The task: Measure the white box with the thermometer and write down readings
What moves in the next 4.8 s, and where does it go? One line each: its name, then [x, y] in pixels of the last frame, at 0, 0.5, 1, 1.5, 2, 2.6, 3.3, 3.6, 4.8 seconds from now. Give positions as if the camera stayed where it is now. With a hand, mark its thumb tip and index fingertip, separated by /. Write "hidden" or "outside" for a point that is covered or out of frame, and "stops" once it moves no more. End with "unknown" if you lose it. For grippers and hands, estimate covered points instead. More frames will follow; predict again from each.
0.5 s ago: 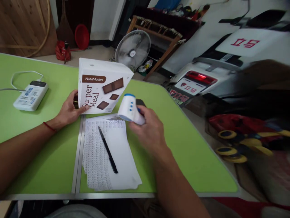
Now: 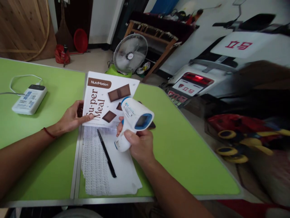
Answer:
white Super Meal box: [108, 100] [108, 99] [108, 99] [108, 98] [108, 99] [106, 97] [103, 92] stops
white and blue infrared thermometer: [132, 119] [117, 122] [118, 123] [118, 123] [118, 123] [115, 121] [119, 124] [121, 126] [121, 126]
black pen: [107, 154] [107, 154] [107, 154] [107, 154] [107, 154] [107, 154] [107, 154] [107, 154] [138, 139]
left hand: [94, 116]/[88, 105] [96, 118]/[95, 106] [96, 118]/[96, 105] [96, 119]/[95, 106] [96, 119]/[94, 106] [94, 117]/[90, 103] unknown
right hand: [121, 129]/[119, 123] [109, 132]/[110, 134] [110, 131]/[111, 133] [109, 131]/[110, 133] [109, 133]/[110, 132] [108, 133]/[109, 127] [126, 131]/[121, 118] [107, 143]/[107, 137] [114, 136]/[110, 137]

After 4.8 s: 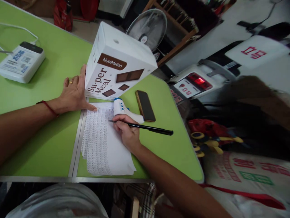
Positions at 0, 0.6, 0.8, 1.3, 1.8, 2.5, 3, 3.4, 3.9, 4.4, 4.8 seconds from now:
black pen: [142, 127] [142, 129] [137, 130] [133, 131] [133, 131] [133, 132] [131, 132] [132, 132] stops
left hand: [99, 114]/[87, 67] [99, 114]/[85, 68] [102, 113]/[90, 71] [101, 114]/[88, 75] [102, 114]/[87, 68] [100, 114]/[87, 67] [101, 113]/[87, 69] [104, 113]/[85, 69] [102, 113]/[86, 66] [103, 112]/[88, 71] [106, 113]/[86, 71]
right hand: [115, 122]/[110, 121] [117, 121]/[117, 124] [112, 122]/[111, 122] [110, 122]/[107, 122] [110, 123]/[108, 124] [111, 124]/[109, 125] [109, 124]/[107, 125] [110, 124]/[108, 126] [111, 125]/[110, 127] [111, 125]/[109, 126] [111, 123]/[109, 124]

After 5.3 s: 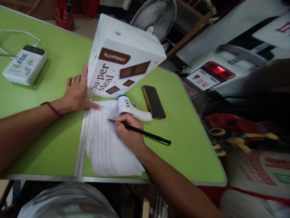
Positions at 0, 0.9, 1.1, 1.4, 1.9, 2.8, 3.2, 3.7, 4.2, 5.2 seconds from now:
left hand: [105, 112]/[90, 70] [104, 112]/[87, 66] [105, 112]/[88, 69] [104, 112]/[90, 68] [106, 112]/[87, 67] [106, 112]/[86, 66] [107, 110]/[88, 65] [107, 112]/[85, 64] [103, 112]/[86, 66] [103, 112]/[89, 68]
right hand: [116, 122]/[115, 123] [116, 124]/[114, 125] [113, 124]/[112, 125] [114, 125]/[112, 126] [114, 125]/[113, 126] [114, 125]/[113, 127] [114, 126]/[113, 127] [116, 126]/[115, 128] stops

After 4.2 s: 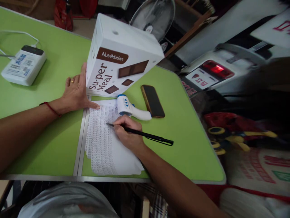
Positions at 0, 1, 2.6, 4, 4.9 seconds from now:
white Super Meal box: [119, 58] [119, 58] hidden [124, 72] [125, 72]
white and blue infrared thermometer: [130, 108] [130, 108] [150, 89] [137, 98] [135, 99]
black pen: [141, 133] [140, 134] [113, 141] stops
right hand: [116, 126]/[115, 128] [115, 126]/[114, 129] [139, 96]/[128, 103] [133, 105]/[121, 109] [128, 107]/[121, 105]

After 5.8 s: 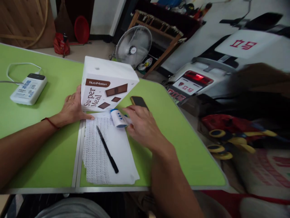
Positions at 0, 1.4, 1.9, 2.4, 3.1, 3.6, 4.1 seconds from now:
black pen: [107, 150] [113, 135] [132, 137] [130, 135] [126, 135] stops
right hand: [129, 124]/[119, 115] [116, 137]/[101, 134] [127, 127]/[112, 127] [109, 130]/[108, 129] stops

